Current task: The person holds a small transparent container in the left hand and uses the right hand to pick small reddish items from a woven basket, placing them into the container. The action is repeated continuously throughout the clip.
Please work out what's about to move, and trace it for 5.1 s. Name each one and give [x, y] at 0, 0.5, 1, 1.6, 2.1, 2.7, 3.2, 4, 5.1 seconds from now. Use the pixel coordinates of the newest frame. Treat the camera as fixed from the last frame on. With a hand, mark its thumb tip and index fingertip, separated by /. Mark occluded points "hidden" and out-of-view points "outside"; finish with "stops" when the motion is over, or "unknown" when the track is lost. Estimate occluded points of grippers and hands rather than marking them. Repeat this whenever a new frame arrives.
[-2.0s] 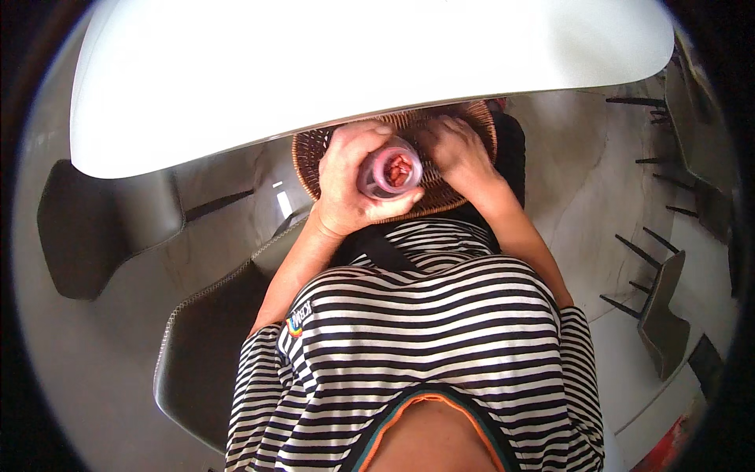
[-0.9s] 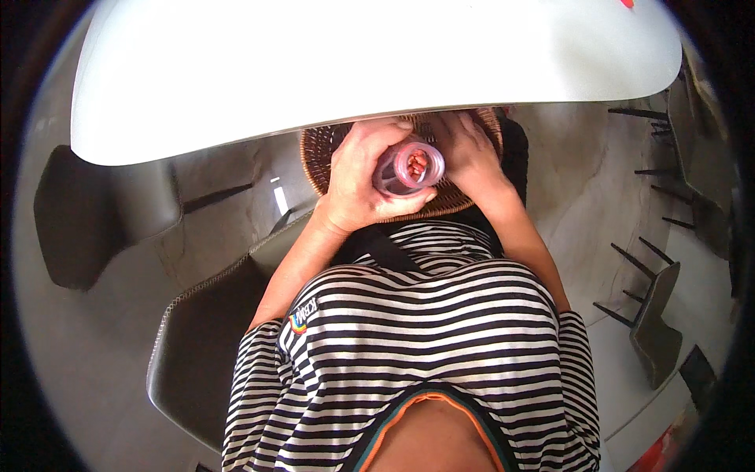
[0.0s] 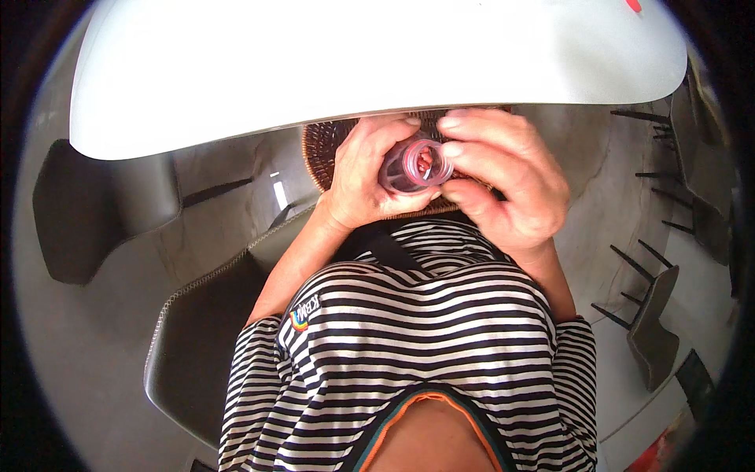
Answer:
right hand: [443, 167]/[457, 143] [459, 165]/[459, 163] [459, 165]/[467, 146] [453, 172]/[453, 165] [452, 168]/[449, 162] [473, 149]/[488, 138] [467, 136]/[458, 121] [466, 155]/[461, 149] [469, 136]/[466, 119]

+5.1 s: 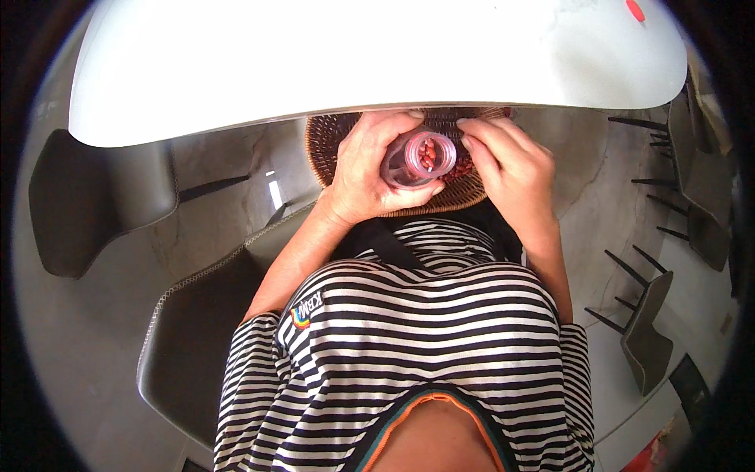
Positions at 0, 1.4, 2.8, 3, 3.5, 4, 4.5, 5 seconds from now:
small clear pink bottle: [420, 158] [417, 160] [416, 161] [402, 159] [414, 159] [415, 160] [411, 158] [408, 160]
red peanut: hidden hidden hidden hidden hidden [473, 151] [441, 154] hidden
left hand: [439, 184]/[421, 119] [435, 185]/[420, 123] [434, 185]/[417, 124] [433, 183]/[413, 122] [432, 185]/[412, 121] [433, 184]/[415, 122] [431, 183]/[411, 121] [426, 185]/[405, 125]
right hand: [470, 137]/[468, 120] [473, 168]/[491, 156] [465, 161]/[479, 152] [437, 160]/[445, 149] [436, 164]/[431, 155] [468, 157]/[474, 142] [450, 159]/[451, 132] [429, 155]/[445, 136]

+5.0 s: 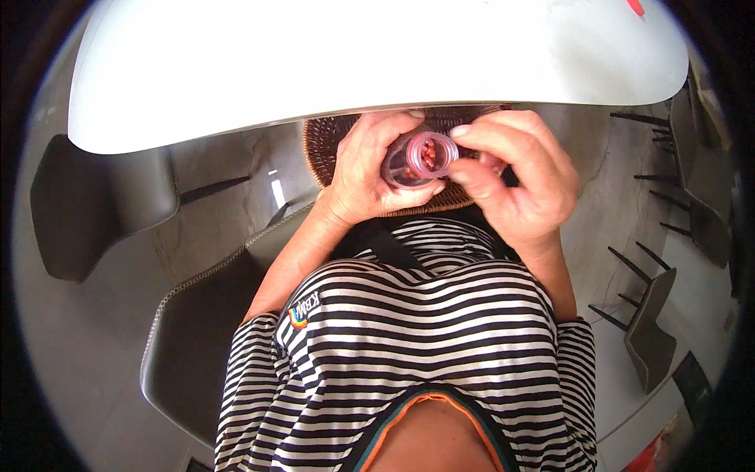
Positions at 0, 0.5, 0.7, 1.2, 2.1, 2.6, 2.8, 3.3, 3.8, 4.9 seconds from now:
right hand: [448, 151]/[466, 132] [445, 174]/[448, 162] [449, 172]/[450, 165] [442, 168]/[440, 165] [446, 160]/[453, 137] [449, 173]/[453, 164] [455, 165]/[456, 156] [457, 154]/[471, 127] [473, 144]/[478, 129] [437, 158]/[445, 127]

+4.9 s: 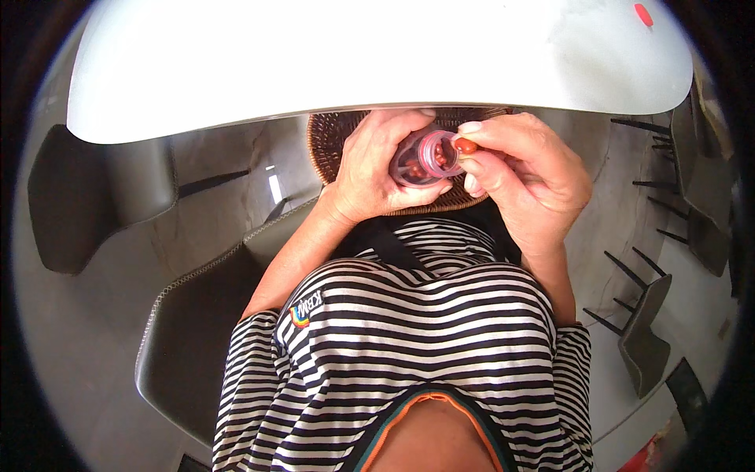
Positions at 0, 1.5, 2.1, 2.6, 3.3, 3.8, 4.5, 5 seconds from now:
small clear pink bottle: [425, 157] [419, 155] [411, 160] [397, 172] [401, 158] [414, 153] [417, 157] [410, 161]
left hand: [446, 183]/[432, 121] [438, 185]/[417, 118] [436, 185]/[421, 123] [427, 186]/[421, 131] [422, 186]/[397, 123] [430, 184]/[408, 118] stops
right hand: [457, 158]/[468, 127] [446, 166]/[443, 160] [440, 165]/[443, 142] [417, 166]/[405, 145] [432, 128]/[423, 108] [413, 128]/[407, 115] [454, 164]/[449, 158] [448, 161]/[451, 132]

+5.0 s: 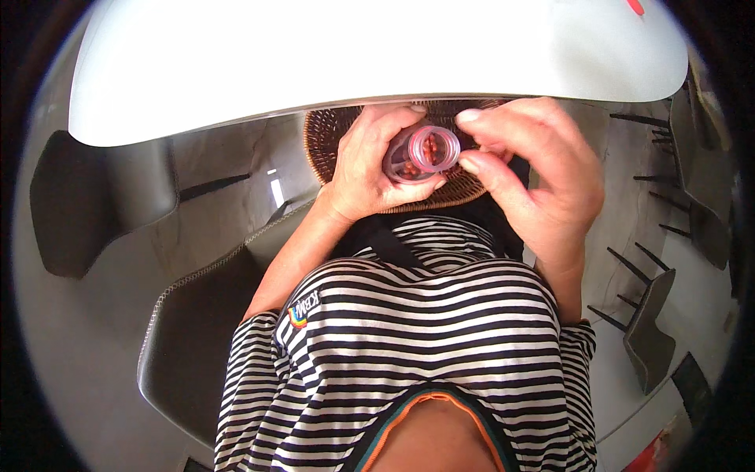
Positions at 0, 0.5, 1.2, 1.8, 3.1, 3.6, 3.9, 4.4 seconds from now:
small clear pink bottle: [422, 153] [422, 151] [416, 156] [407, 158] [410, 156] [415, 159] [411, 156] [403, 157]
red peanut: hidden hidden hidden hidden hidden hidden [463, 136] [419, 152]
left hand: [442, 177]/[424, 113] [441, 178]/[421, 114] [432, 181]/[414, 119] [433, 182]/[415, 121] [429, 183]/[405, 118] [430, 182]/[411, 120] [429, 181]/[407, 119] [425, 180]/[405, 118]
right hand: [466, 150]/[471, 118] [479, 129]/[479, 115] [459, 159]/[455, 154] [433, 153]/[439, 134] [451, 163]/[449, 161] [449, 162]/[449, 160] [465, 145]/[464, 132] [436, 154]/[435, 136]

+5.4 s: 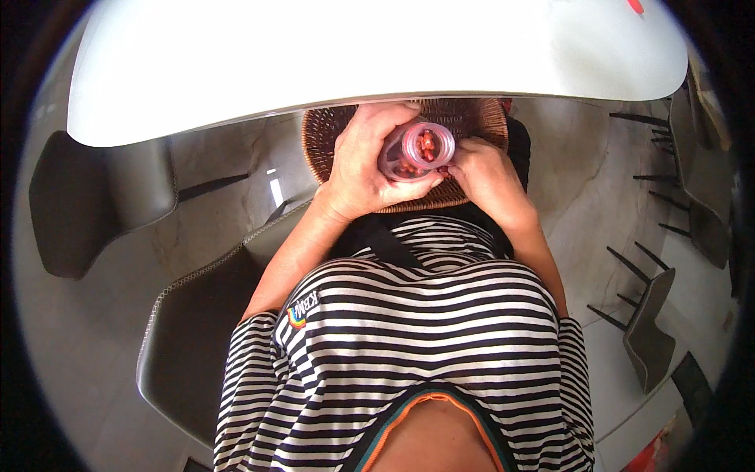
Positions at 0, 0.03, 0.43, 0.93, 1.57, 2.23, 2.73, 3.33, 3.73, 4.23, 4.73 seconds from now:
small clear pink bottle: [418, 150] [415, 149] [410, 152] [403, 146] [432, 148] [420, 146] [407, 146] [411, 146] [403, 144] [411, 147] [414, 149]
left hand: [428, 175]/[419, 116] [429, 173]/[419, 115] [429, 176]/[417, 116] [428, 171]/[406, 109] [446, 170]/[433, 107] [438, 169]/[422, 109] [430, 172]/[408, 110] [431, 171]/[412, 112] [429, 172]/[404, 109] [433, 172]/[413, 110] [434, 173]/[415, 114]
right hand: [455, 164]/[454, 160] [456, 163]/[454, 157] [454, 151]/[461, 132] [430, 170]/[432, 154] [482, 158]/[487, 136] [462, 138]/[472, 121] [453, 166]/[456, 150] [456, 144]/[472, 131] [454, 153]/[458, 138] [446, 162]/[444, 159] [456, 143]/[473, 122]

